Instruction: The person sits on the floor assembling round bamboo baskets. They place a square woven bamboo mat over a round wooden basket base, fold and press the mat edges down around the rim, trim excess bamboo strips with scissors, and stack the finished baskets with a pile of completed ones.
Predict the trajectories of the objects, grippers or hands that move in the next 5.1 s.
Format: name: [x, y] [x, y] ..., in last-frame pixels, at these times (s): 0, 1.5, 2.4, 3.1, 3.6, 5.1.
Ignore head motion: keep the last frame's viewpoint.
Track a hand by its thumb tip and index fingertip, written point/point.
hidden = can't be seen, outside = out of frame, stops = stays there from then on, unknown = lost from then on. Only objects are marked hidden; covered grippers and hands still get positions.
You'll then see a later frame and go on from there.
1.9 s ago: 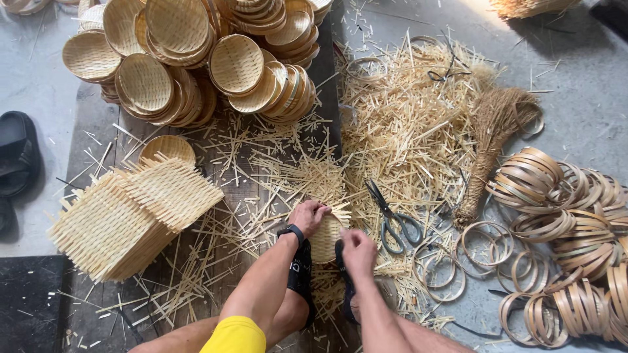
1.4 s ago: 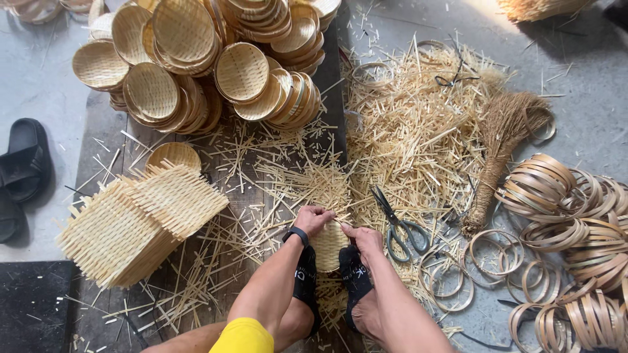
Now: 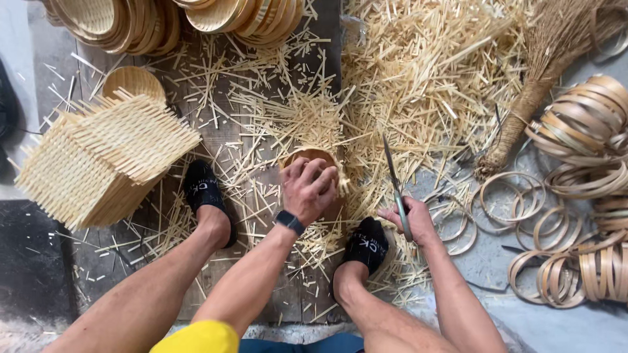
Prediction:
large metal scissors: [397, 191] [358, 179] [355, 180] [357, 179] [353, 179] [407, 169]
round wooden mold with handle: [312, 169] [310, 184] [312, 182] [313, 180] [313, 184] [322, 201]
woven bamboo mat: [339, 176] [310, 166] [312, 182] [313, 180] [313, 184] [323, 201]
thin bamboo ring: [312, 169] [310, 184] [312, 182] [313, 180] [313, 184] [324, 201]
left hand: [329, 181]/[331, 171] [318, 195]/[307, 165] [317, 198]/[326, 183] [315, 194]/[307, 164] [303, 197]/[319, 173] [315, 180]/[311, 175]
right hand: [381, 213]/[396, 214] [369, 188]/[384, 182] [373, 187]/[382, 179] [371, 190]/[386, 181] [369, 188]/[381, 180] [343, 189]/[346, 189]

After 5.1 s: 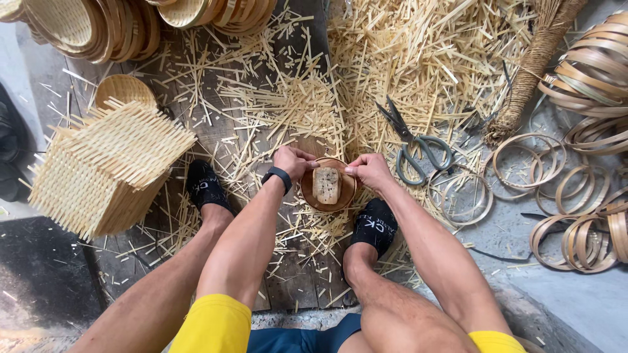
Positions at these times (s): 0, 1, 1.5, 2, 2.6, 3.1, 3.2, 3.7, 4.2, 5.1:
round wooden mold with handle: [327, 184] [329, 177] [339, 177] [357, 175] [319, 171] [308, 165] [308, 165] [308, 165] [308, 165] hidden
woven bamboo mat: [327, 184] [330, 179] [306, 143] [280, 102] outside outside outside outside outside hidden
thin bamboo ring: [328, 184] [330, 178] [306, 142] [280, 102] outside outside outside outside outside hidden
woven bamboo mat: [135, 143] [135, 143] [135, 143] [135, 143] [135, 143] [117, 130] [119, 134] [122, 127] [120, 123] [303, 173]
left hand: [316, 163]/[312, 159] [317, 191]/[316, 182] [326, 161]/[326, 157] [237, 72]/[251, 88] [302, 159]/[298, 151] [160, 137]/[165, 139] [158, 146]/[149, 140] [144, 135]/[139, 124] [88, 124]/[93, 105] [285, 176]/[271, 164]
right hand: [345, 170]/[349, 169] [345, 187]/[346, 192] [329, 183]/[338, 182] [369, 181]/[362, 169] [330, 171]/[328, 169] [342, 168]/[339, 170] [347, 170]/[343, 173] [350, 176]/[345, 178] [351, 178]/[345, 181] [329, 167]/[334, 163]

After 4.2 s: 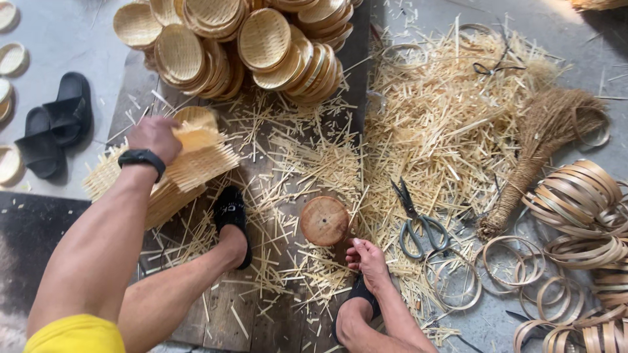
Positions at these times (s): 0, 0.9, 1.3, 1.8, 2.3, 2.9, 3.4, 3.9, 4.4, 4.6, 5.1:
woven bamboo mat: [194, 145] [323, 223] [323, 225] stops
thin bamboo ring: [449, 277] [449, 277] [449, 277] [454, 287] [523, 273] [345, 346] [305, 194] [313, 246] [319, 229] stops
left hand: [169, 139]/[178, 127] [302, 224]/[292, 211] [299, 226]/[292, 218] [297, 219]/[273, 200] [318, 203]/[310, 184] [332, 208]/[322, 262] [259, 173]/[279, 184] [306, 198]/[303, 214] [300, 206]/[301, 198] [300, 215]/[299, 206] [300, 219]/[296, 213]
right hand: [358, 242]/[351, 244] [342, 226]/[347, 224] [341, 225]/[345, 224] [472, 281]/[493, 283] [484, 273]/[497, 267] [336, 276]/[336, 271] [369, 193]/[346, 201] [348, 207]/[360, 235] [351, 222]/[349, 218] [349, 224]/[353, 222] [347, 229]/[350, 225]

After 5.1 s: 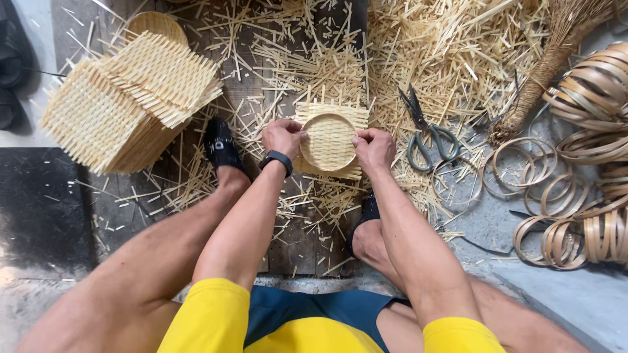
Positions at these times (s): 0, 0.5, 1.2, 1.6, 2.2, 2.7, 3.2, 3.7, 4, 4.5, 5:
large metal scissors: [427, 132] [427, 132] [427, 132] [427, 132] [427, 132] [427, 132] [423, 129] [401, 144] [383, 135] stops
woven bamboo mat: [330, 140] [329, 141] [330, 133] [336, 133] [331, 134] [347, 130] [346, 121] [348, 120] [345, 120] [344, 120] [338, 120]
thin bamboo ring: [329, 142] [326, 143] [325, 140] [329, 135] [330, 131] [346, 133] [346, 120] [351, 118] [347, 119] [346, 118] [340, 118]
left hand: [304, 134]/[299, 127] [303, 137]/[298, 131] [316, 122]/[313, 112] [334, 108]/[333, 107] [338, 104]/[333, 109] [331, 149]/[334, 150] [354, 138]/[338, 104] [351, 145]/[335, 108] [350, 142]/[335, 111] [335, 148]/[338, 112] [341, 145]/[328, 112]
right hand: [356, 139]/[358, 134] [355, 139]/[358, 134] [336, 154]/[337, 169] [323, 165]/[318, 175] [347, 121]/[354, 134] [477, 140]/[487, 139] [420, 153]/[433, 138] [397, 157]/[415, 145] [396, 146]/[407, 136] [404, 136]/[409, 137] [395, 138]/[406, 134]

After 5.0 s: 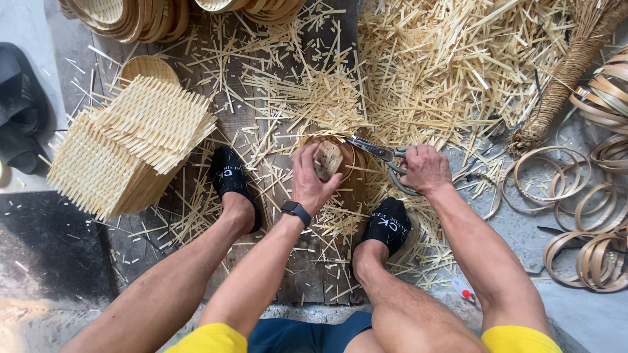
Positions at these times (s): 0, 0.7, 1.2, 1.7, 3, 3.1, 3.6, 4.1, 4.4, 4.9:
large metal scissors: [385, 156] [385, 156] [384, 155] [379, 151] [418, 137] [421, 137] [426, 143] stops
round wooden mold with handle: [330, 159] [332, 160] [332, 157] [335, 156] [331, 161] [331, 161] [348, 181] [344, 181] stops
woven bamboo mat: [330, 157] [332, 158] [332, 155] [334, 154] [331, 161] [331, 161] [348, 181] [344, 183] stops
thin bamboo ring: [330, 159] [332, 160] [332, 157] [335, 156] [331, 161] [331, 161] [348, 181] [344, 181] stops
left hand: [337, 179]/[320, 146] [323, 180]/[339, 158] [336, 185]/[334, 150] [331, 186]/[345, 160] [320, 157]/[311, 130] [315, 142]/[306, 133] [330, 164]/[327, 159] [313, 171]/[315, 174] [313, 182]/[311, 182] [324, 194]/[325, 188]
right hand: [400, 161]/[411, 157] [405, 162]/[412, 159] [403, 161]/[414, 157] [394, 165]/[408, 151] [420, 160]/[441, 150] [422, 165]/[446, 144] [364, 168]/[367, 167] [368, 172]/[368, 173] [373, 174]/[369, 175] [361, 196]/[362, 197]

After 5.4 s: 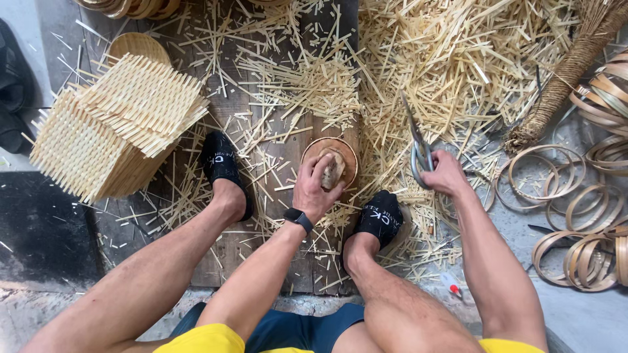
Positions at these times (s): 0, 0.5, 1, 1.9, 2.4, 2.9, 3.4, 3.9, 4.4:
large metal scissors: [419, 143] [383, 164] [427, 143] stops
round wooden mold with handle: [331, 165] [331, 165] [333, 170] [360, 173] [353, 171] [322, 151] [321, 151] hidden hidden
woven bamboo mat: [331, 165] [331, 165] [331, 168] [296, 150] outside outside outside hidden hidden
thin bamboo ring: [331, 165] [331, 165] [331, 168] [296, 150] outside outside outside hidden hidden
woven bamboo mat: [146, 101] [146, 101] [146, 101] [146, 101] [146, 101] [146, 101] [140, 84] [314, 153] [321, 158]
left hand: [342, 185]/[330, 153] [334, 183]/[337, 155] [305, 138]/[311, 151] [294, 116]/[295, 120] [309, 80]/[308, 87] [242, 105]/[241, 94] [163, 98]/[157, 93] [303, 196]/[320, 180] [295, 159]/[286, 149]
right hand: [422, 178]/[426, 166] [398, 175]/[412, 169] [389, 166]/[418, 153] [370, 176]/[370, 167] [363, 172]/[361, 160] [341, 156]/[337, 151] [352, 164]/[348, 168] [345, 159]/[349, 154] [345, 168]/[352, 165]

